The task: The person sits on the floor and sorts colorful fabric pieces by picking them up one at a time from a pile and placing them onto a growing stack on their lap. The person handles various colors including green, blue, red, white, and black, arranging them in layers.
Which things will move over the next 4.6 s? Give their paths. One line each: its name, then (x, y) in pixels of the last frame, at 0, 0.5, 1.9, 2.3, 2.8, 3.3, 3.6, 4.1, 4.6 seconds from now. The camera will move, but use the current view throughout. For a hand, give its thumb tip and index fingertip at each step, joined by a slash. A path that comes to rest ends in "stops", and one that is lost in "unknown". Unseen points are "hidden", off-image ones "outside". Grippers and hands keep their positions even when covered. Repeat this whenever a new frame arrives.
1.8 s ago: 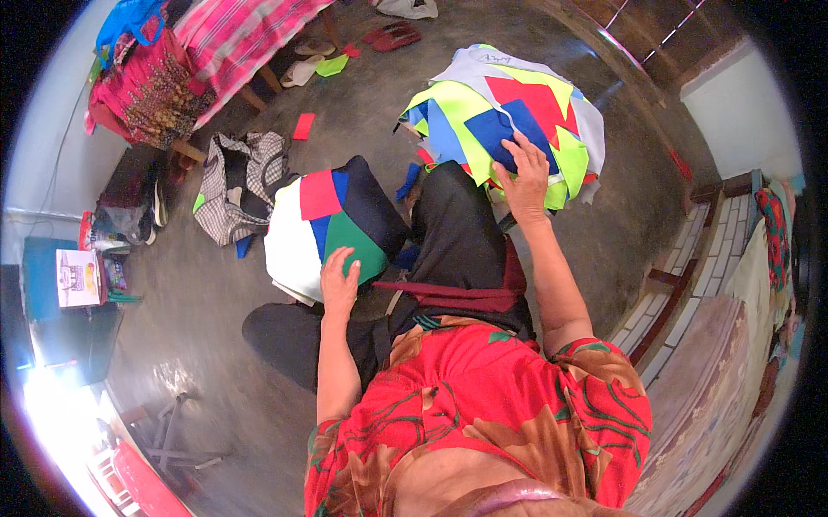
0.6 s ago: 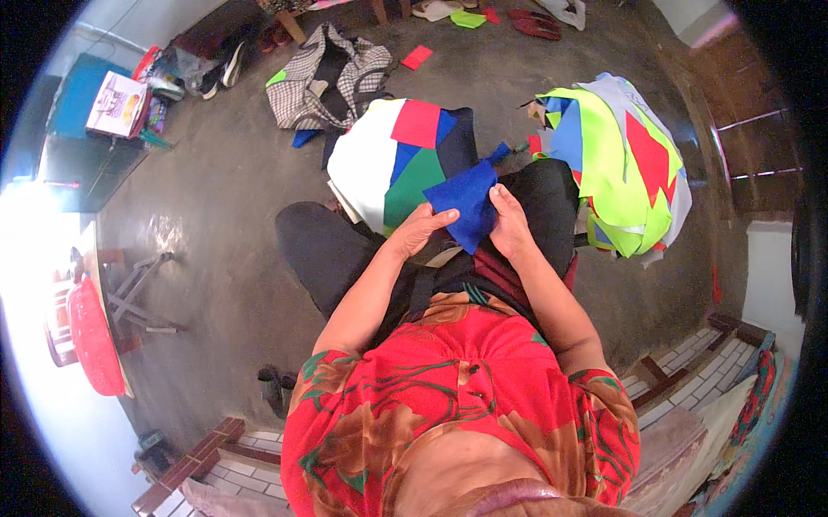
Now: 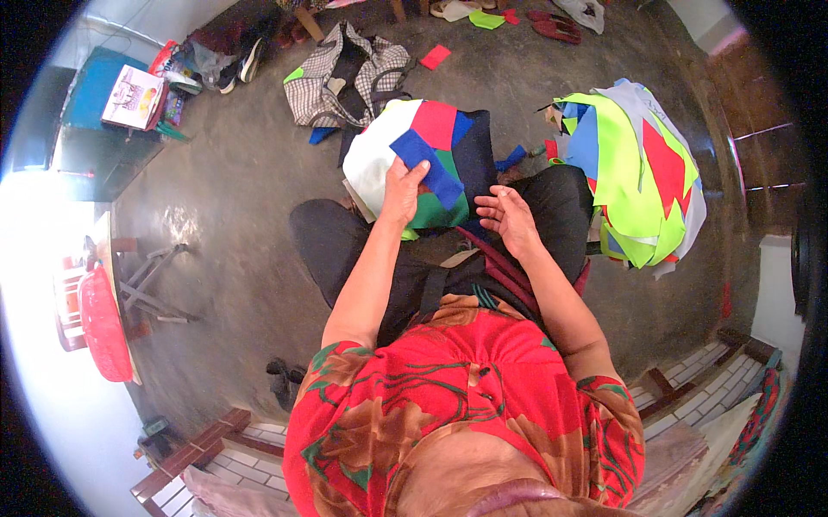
dark blue fabric piece: (427, 168) (408, 158) (421, 156) stops
long gray fabric strip: (643, 107) (643, 107) (643, 107) (643, 107) (646, 119) (624, 163) (615, 168) (589, 184) (583, 176)
left hand: (429, 163)/(424, 145) (405, 174)/(387, 161) (430, 193)/(418, 165) (429, 194)/(417, 166) (430, 193)/(418, 165) (429, 193)/(417, 165) (428, 191)/(416, 164) (511, 188)/(508, 178) (508, 197)/(512, 193)
right hand: (502, 189)/(493, 190) (494, 196)/(488, 194) (638, 162)/(649, 154) (630, 156)/(642, 151) (652, 151)/(654, 150) (569, 207)/(565, 203) (533, 221)/(530, 219) (495, 249)/(494, 246) (489, 253)/(484, 246)

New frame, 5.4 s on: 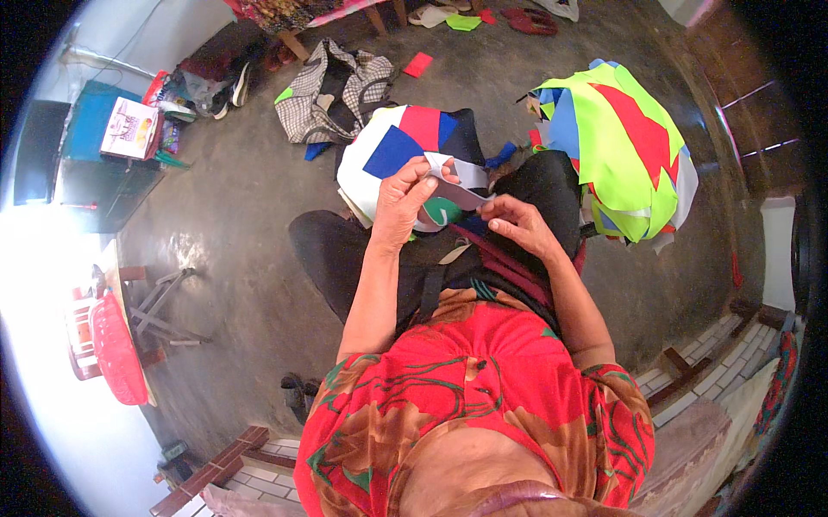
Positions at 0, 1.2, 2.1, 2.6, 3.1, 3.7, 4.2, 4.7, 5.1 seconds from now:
long gray fabric strip: (459, 185) (483, 209) (465, 242) (449, 164) (450, 163) (449, 165) (454, 146) (455, 140) (455, 140)
left hand: (437, 183)/(448, 176) (484, 214)/(487, 198) (437, 241)/(439, 225) (430, 132)/(418, 107) (431, 159)/(422, 143) (429, 134)/(421, 128) (429, 102)/(419, 87) (464, 213)/(456, 178) (458, 214)/(455, 178)
right hand: (491, 225)/(486, 210) (497, 213)/(493, 210) (512, 192)/(503, 182) (513, 191)/(503, 181) (507, 196)/(499, 190) (500, 201)/(492, 199) stops

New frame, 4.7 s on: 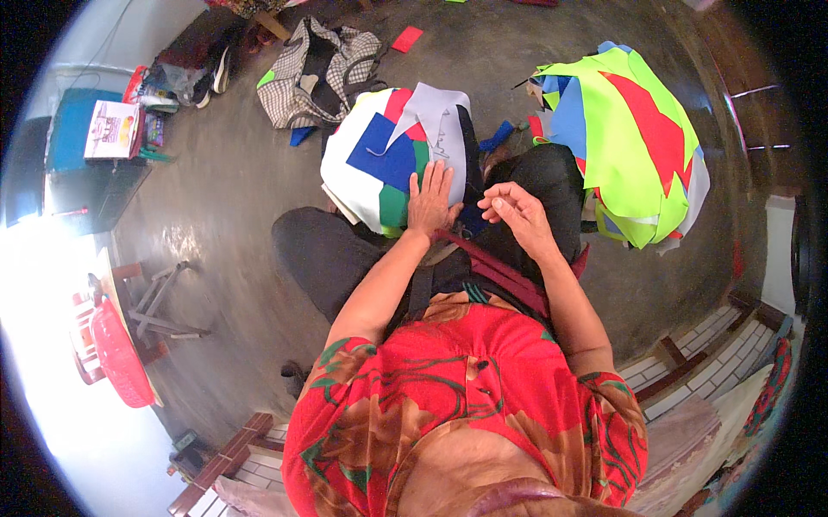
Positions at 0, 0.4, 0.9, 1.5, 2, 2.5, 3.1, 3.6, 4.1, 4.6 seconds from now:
long jagged red fabric piece: (655, 129) (655, 129) (655, 129) (655, 129) (655, 129) (610, 92) (586, 85) (579, 84) (560, 69) (398, 113)
large neon yellow fabric piece: (621, 153) (621, 153) (621, 153) (621, 153) (636, 161) (587, 150) (585, 146) (587, 150) (588, 139) (589, 146)
left hand: (458, 203)/(450, 167) (453, 203)/(449, 166) (451, 205)/(449, 168) (444, 207)/(448, 171) (444, 206)/(449, 170) (469, 199)/(475, 188) (540, 115)/(531, 106) (563, 85)/(549, 74) (556, 47)/(550, 48) (377, 114)/(378, 110)
right hand: (496, 200)/(488, 195) (494, 202)/(486, 197) (619, 192)/(632, 180) (654, 200)/(674, 200) (695, 227)/(695, 209) (576, 171)/(562, 150) (571, 179)/(562, 163) (574, 182)/(569, 174) (577, 178)/(571, 163) (582, 174)/(573, 154)

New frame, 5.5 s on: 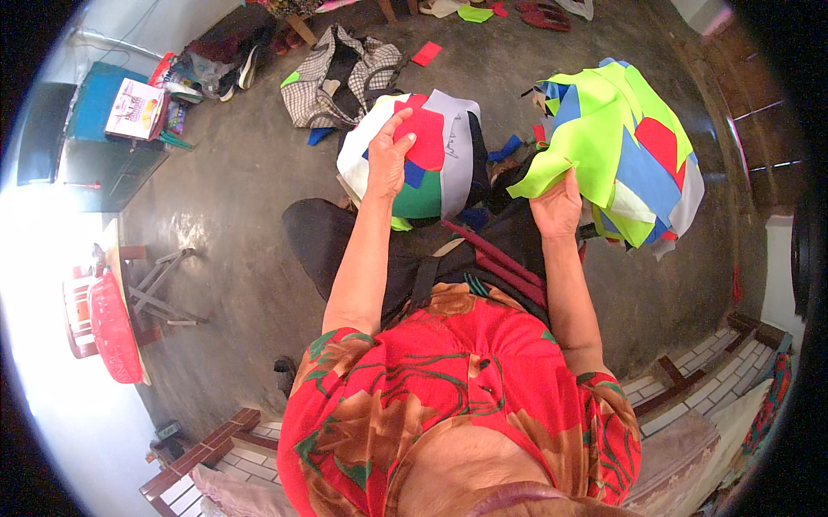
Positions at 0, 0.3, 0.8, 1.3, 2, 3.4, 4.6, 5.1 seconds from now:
long jagged red fabric piece: (420, 137) (433, 161) (437, 160) (442, 128) stops
large neon yellow fabric piece: (582, 140) (582, 139) (586, 142) (580, 148) (580, 148) (486, 178) (416, 161) (414, 162)
left hand: (417, 140)/(414, 116) (421, 186)/(417, 166) (429, 188)/(426, 168) (435, 187)/(422, 170) (532, 159)/(530, 150) (464, 156)/(467, 144) (369, 191)/(372, 193) (367, 187)/(360, 189)
right hand: (574, 170)/(565, 152) (572, 169)/(562, 152) (571, 170)/(562, 153) (562, 166)/(552, 151) (565, 169)/(544, 151) (519, 223)/(523, 212) (488, 177)/(478, 173) (484, 185)/(475, 175)

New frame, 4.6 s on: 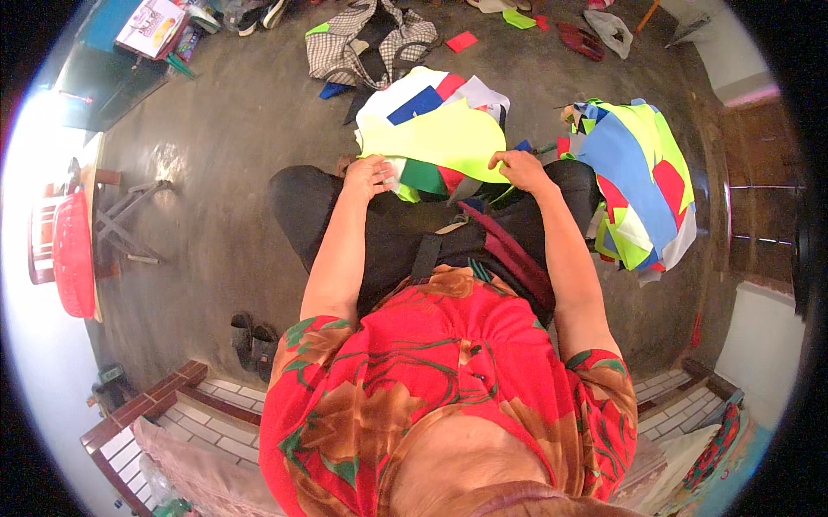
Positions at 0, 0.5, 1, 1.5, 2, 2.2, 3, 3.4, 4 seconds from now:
left hand: (381, 155)/(382, 157) (378, 151)/(370, 151) (354, 155)/(345, 146) (380, 147)/(363, 130) (424, 167)/(408, 142) stops
right hand: (505, 170)/(495, 164) (499, 177)/(491, 166) (499, 189)/(492, 166) (502, 168)/(500, 155) (488, 171)/(487, 160) (493, 161)/(490, 147) (600, 181)/(627, 153) (649, 184)/(673, 173) (655, 182)/(663, 180)

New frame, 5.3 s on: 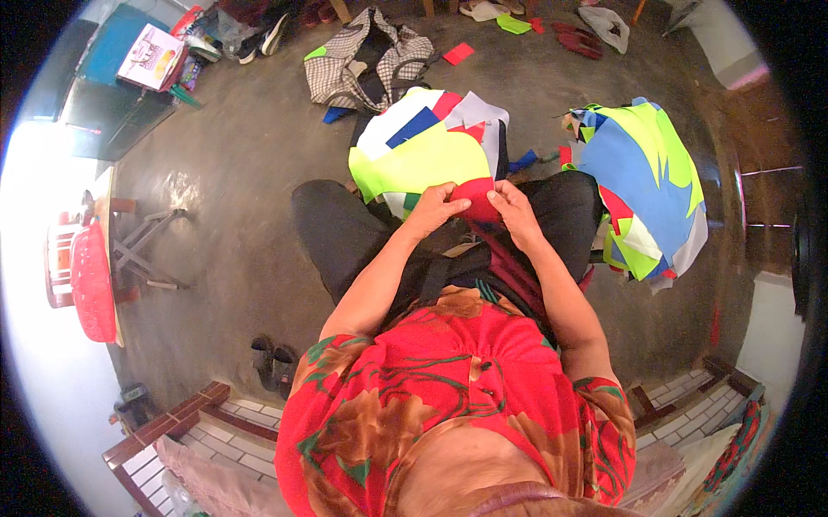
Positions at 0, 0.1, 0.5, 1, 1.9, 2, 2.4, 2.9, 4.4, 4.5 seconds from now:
small rounded red fabric piece: (476, 199) (462, 192) (410, 119) (391, 139) (381, 141) stops
narrow neon yellow fabric piece: (640, 133) (640, 133) (640, 133) (640, 133) (640, 133) (640, 133) (640, 133) (643, 129) (501, 219) (499, 218)
left hand: (468, 205)/(466, 196) (455, 190)/(453, 183) (400, 118)/(398, 101) (379, 146)/(367, 137) (403, 167)/(396, 145) (402, 169)/(395, 146) (401, 169)/(394, 147) (402, 171)/(394, 148) (471, 186)/(492, 204) (474, 192)/(489, 200)
right hand: (490, 194)/(486, 195) (492, 193)/(489, 192) (494, 189)/(490, 191) (496, 190)/(493, 192) (485, 190)/(480, 190) (498, 192)/(491, 191) (634, 165)/(643, 157) (653, 163)/(662, 162) (519, 200)/(513, 203) (515, 200)/(508, 203)

